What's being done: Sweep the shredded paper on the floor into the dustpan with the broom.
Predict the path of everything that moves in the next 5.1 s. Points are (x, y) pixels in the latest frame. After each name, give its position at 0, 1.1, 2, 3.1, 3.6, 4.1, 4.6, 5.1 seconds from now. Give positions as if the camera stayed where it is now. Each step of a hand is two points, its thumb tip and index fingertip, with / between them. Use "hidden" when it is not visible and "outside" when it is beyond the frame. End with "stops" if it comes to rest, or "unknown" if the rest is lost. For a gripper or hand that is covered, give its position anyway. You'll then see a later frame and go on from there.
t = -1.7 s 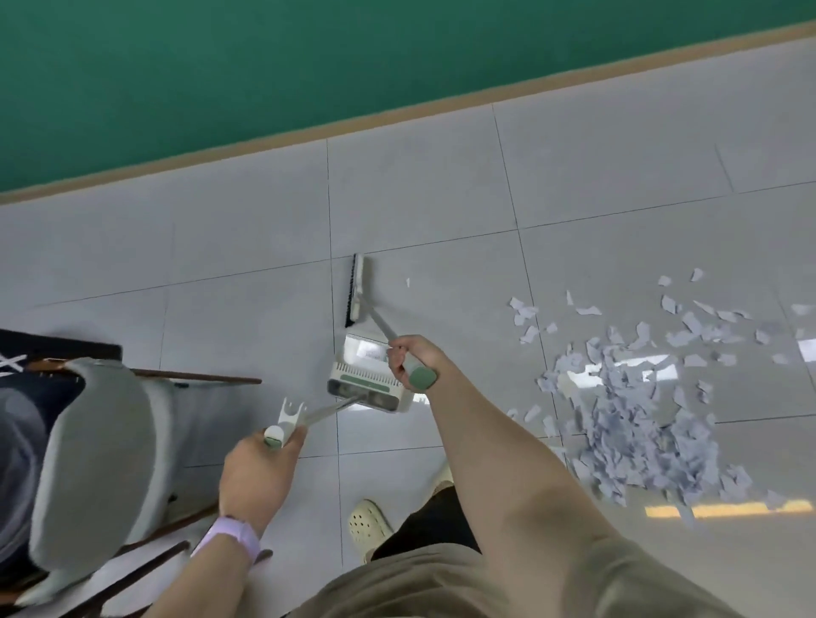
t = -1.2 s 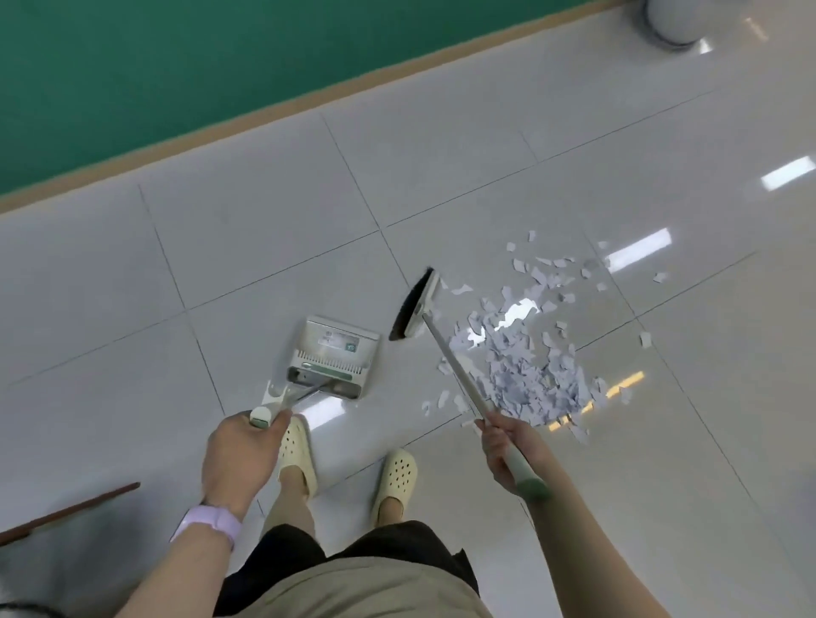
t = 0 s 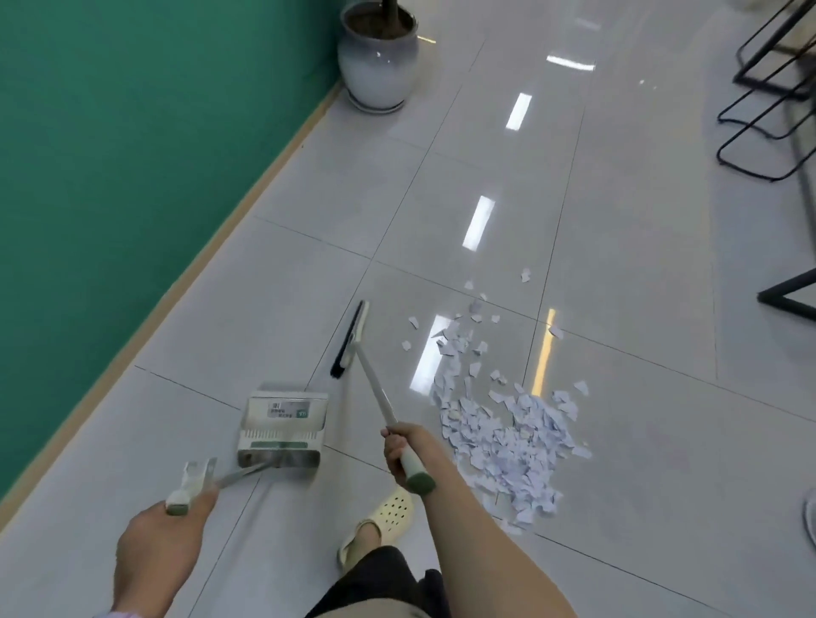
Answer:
white and green broom: (375, 385) (386, 307) (464, 220) (492, 130) (552, 171) (583, 258) (607, 245) (629, 308)
long-handled dustpan: (282, 431) (304, 261) (396, 167) (453, 119) (513, 123) (585, 198) (631, 211) (647, 238)
pile of shredded white paper: (506, 449) (506, 449) (506, 449) (506, 449) (506, 449) (506, 449) (653, 258) (658, 285)
left hand: (215, 482)/(203, 528) (290, 254)/(275, 265) (366, 170)/(346, 176) (426, 99)/(407, 98) (481, 97)/(459, 93) (573, 159)/(554, 148) (641, 196)/(627, 182) (650, 235)/(641, 225)
right hand: (384, 433)/(387, 436) (362, 356)/(362, 356) (454, 246)/(452, 247) (470, 141)/(470, 139) (537, 180)/(535, 188) (556, 246)/(540, 267) (562, 213)/(545, 225) (586, 275)/(574, 277)

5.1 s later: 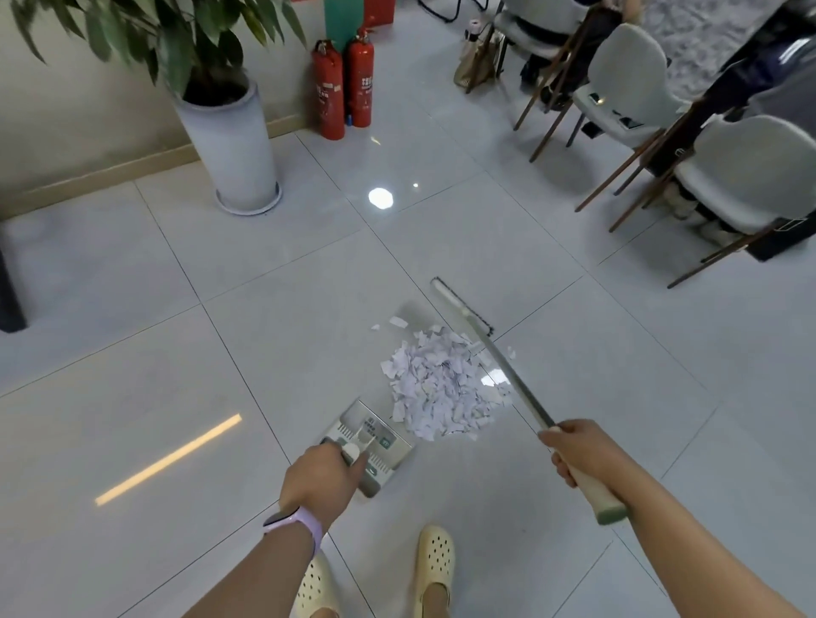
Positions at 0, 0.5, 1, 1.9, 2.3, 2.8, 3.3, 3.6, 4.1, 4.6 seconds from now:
white and green broom: (514, 380) (487, 382) (469, 445) (491, 514) (520, 510) (577, 479) (586, 476) (565, 476) (526, 601) outside
long-handled dustpan: (367, 446) (405, 400) (398, 422) (369, 467) (390, 473) (441, 466) (471, 470) (481, 480) (414, 556) outside
pile of shredded white paper: (441, 382) (443, 366) (422, 400) (380, 434) (385, 442) (443, 434) (462, 436) (477, 450) (401, 531) (342, 604)
left hand: (365, 446)/(346, 470) (401, 377)/(381, 397) (391, 387)/(365, 410) (333, 505)/(308, 533) (339, 514)/(315, 573) (386, 549)/(357, 605) (427, 546)/(412, 612) (438, 586)/outside outside outside
right hand: (544, 441)/(548, 449) (503, 431)/(506, 429) (521, 537)/(523, 535) outside (572, 615)/outside (631, 591)/(646, 597) (648, 575)/(657, 578) (618, 562)/(618, 563) outside outside

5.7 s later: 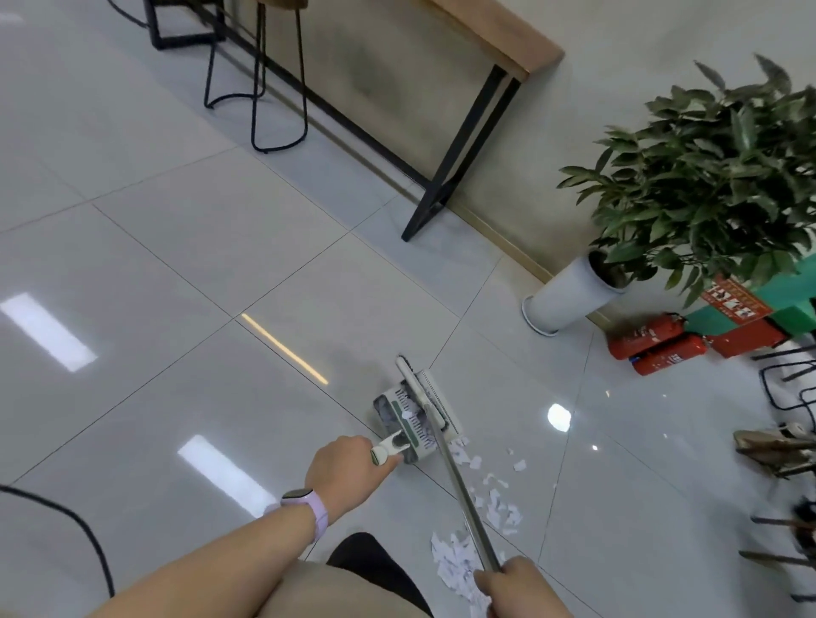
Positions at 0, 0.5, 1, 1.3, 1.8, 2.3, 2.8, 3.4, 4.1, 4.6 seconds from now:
white and green broom: (453, 471) (434, 402) (379, 333) (277, 261) (62, 87) outside outside outside outside outside
long-handled dustpan: (413, 417) (396, 364) (332, 308) (205, 245) outside outside outside outside outside outside
pile of shredded white paper: (411, 413) (392, 361) hidden hidden hidden hidden hidden hidden hidden hidden
left hand: (400, 451)/(364, 472) (391, 392)/(367, 421) (310, 326)/(299, 368) (202, 270)/(211, 310) outside/(7, 132) outside outside outside outside outside
right hand: (479, 577)/(489, 580) (475, 479)/(478, 475) (415, 362)/(416, 365) (311, 276)/(315, 282) (92, 99)/(98, 104) outside outside outside outside outside

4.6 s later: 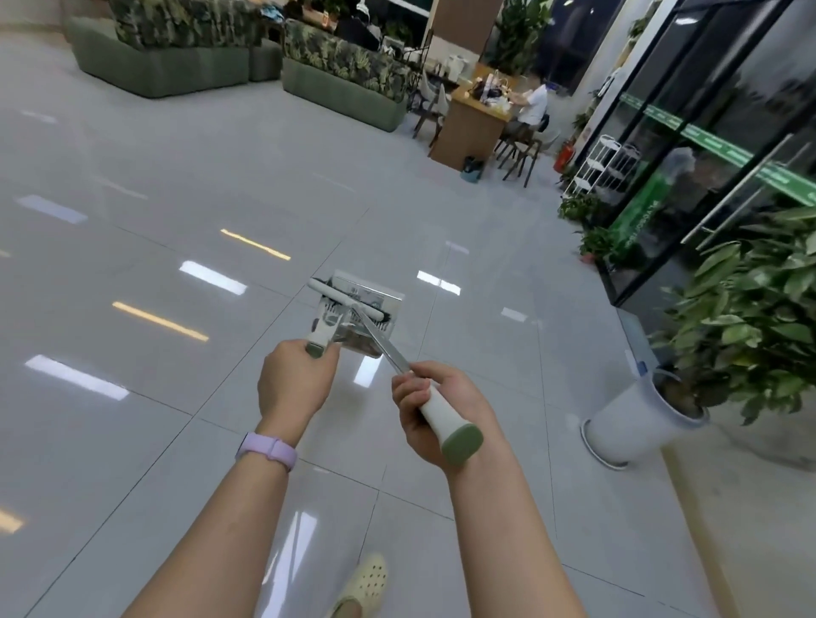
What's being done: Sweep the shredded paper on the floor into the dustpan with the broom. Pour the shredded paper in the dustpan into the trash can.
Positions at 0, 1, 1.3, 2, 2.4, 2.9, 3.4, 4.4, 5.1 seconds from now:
white and green broom: (389, 350) (453, 163) (461, 148) (481, 142) (499, 123) (517, 116) (513, 115) (514, 119) (509, 121)
long-handled dustpan: (358, 313) (431, 161) (444, 147) (468, 151) (488, 126) (506, 124) stops
left hand: (334, 342)/(316, 377) (423, 162)/(418, 172) (432, 152)/(428, 157) (461, 147)/(459, 150) (484, 124)/(482, 125) (500, 121)/(497, 125) (501, 114)/(500, 115) (502, 122)/(502, 122) (504, 120)/(501, 124)
right hand: (404, 368)/(408, 375) (464, 166)/(459, 170) (472, 148)/(468, 157) (489, 139)/(486, 146) (504, 125)/(504, 126) (521, 117)/(522, 117) (516, 116)/(516, 117) (518, 120)/(519, 121) (512, 122)/(513, 123)

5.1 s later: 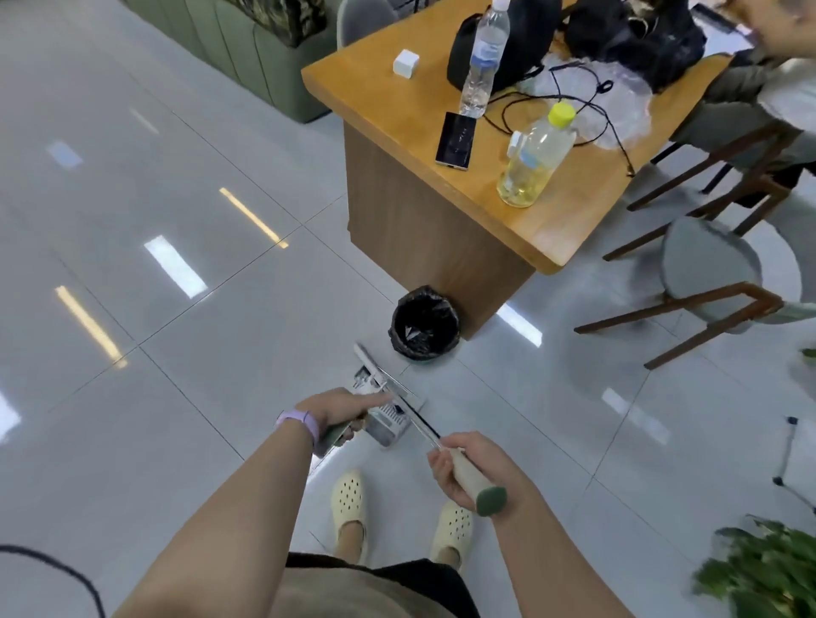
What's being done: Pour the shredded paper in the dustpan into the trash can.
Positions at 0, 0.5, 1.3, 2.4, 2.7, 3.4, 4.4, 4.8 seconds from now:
white and green broom: (418, 422) (463, 423) (497, 418) (592, 385) (642, 399) (666, 434) (689, 473) (674, 479)
long-handled dustpan: (385, 408) (386, 393) (401, 393) (445, 335) (493, 339) (530, 347) (507, 354) (497, 353)
pile of shredded white paper: hidden (381, 397) (383, 387) (370, 296) (402, 297) (428, 302) (437, 320) (429, 321)
left hand: (395, 395)/(364, 424) (403, 438)/(406, 458) (413, 449)/(416, 453) (455, 405)/(476, 413) (503, 413)/(519, 417) (550, 459)/(556, 456) (521, 478)/(503, 450) (516, 476)/(495, 450)
right hand: (436, 445)/(435, 452) (486, 455)/(498, 459) (528, 456)/(543, 460) (637, 427)/(655, 441) (680, 446)/(696, 458) (678, 491)/(697, 498) (695, 543)/(711, 546) (684, 552)/(693, 555)

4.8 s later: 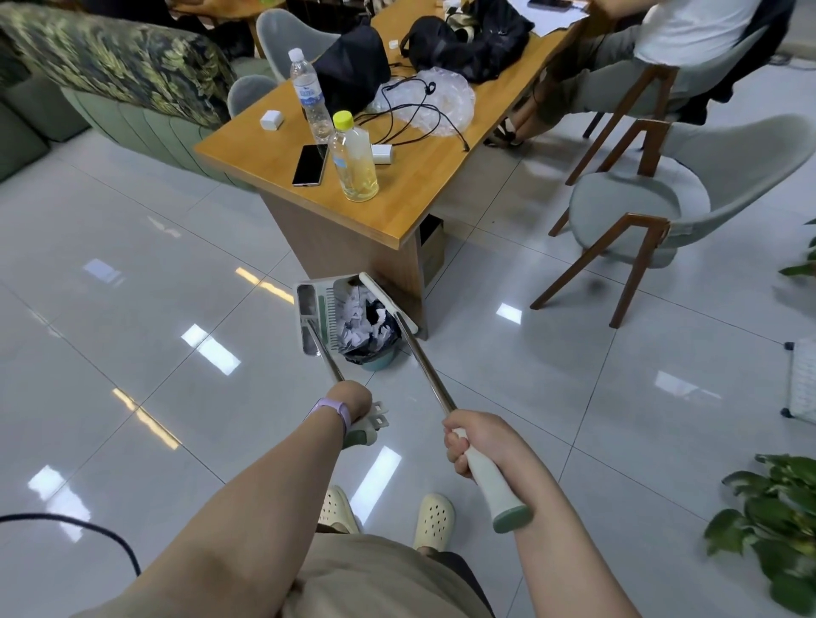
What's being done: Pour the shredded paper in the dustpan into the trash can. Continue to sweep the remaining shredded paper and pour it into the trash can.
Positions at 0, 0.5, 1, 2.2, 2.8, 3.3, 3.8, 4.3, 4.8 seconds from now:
white and green broom: (427, 370) (424, 368) (430, 370) (397, 387) (158, 449) outside outside outside outside
long-handled dustpan: (328, 315) (317, 306) (312, 297) (281, 307) (67, 496) outside outside outside outside
pile of shredded white paper: (360, 322) (369, 341) (369, 341) (369, 341) (369, 341) (369, 341) hidden hidden hidden
left hand: (361, 416)/(351, 400) (339, 414)/(331, 409) (328, 416)/(324, 415) (310, 443)/(307, 451) (146, 545)/(142, 550) outside outside outside outside
right hand: (443, 430)/(448, 429) (441, 428)/(447, 426) (445, 428)/(450, 427) (416, 435)/(418, 433) (160, 506)/(155, 507) outside outside outside outside

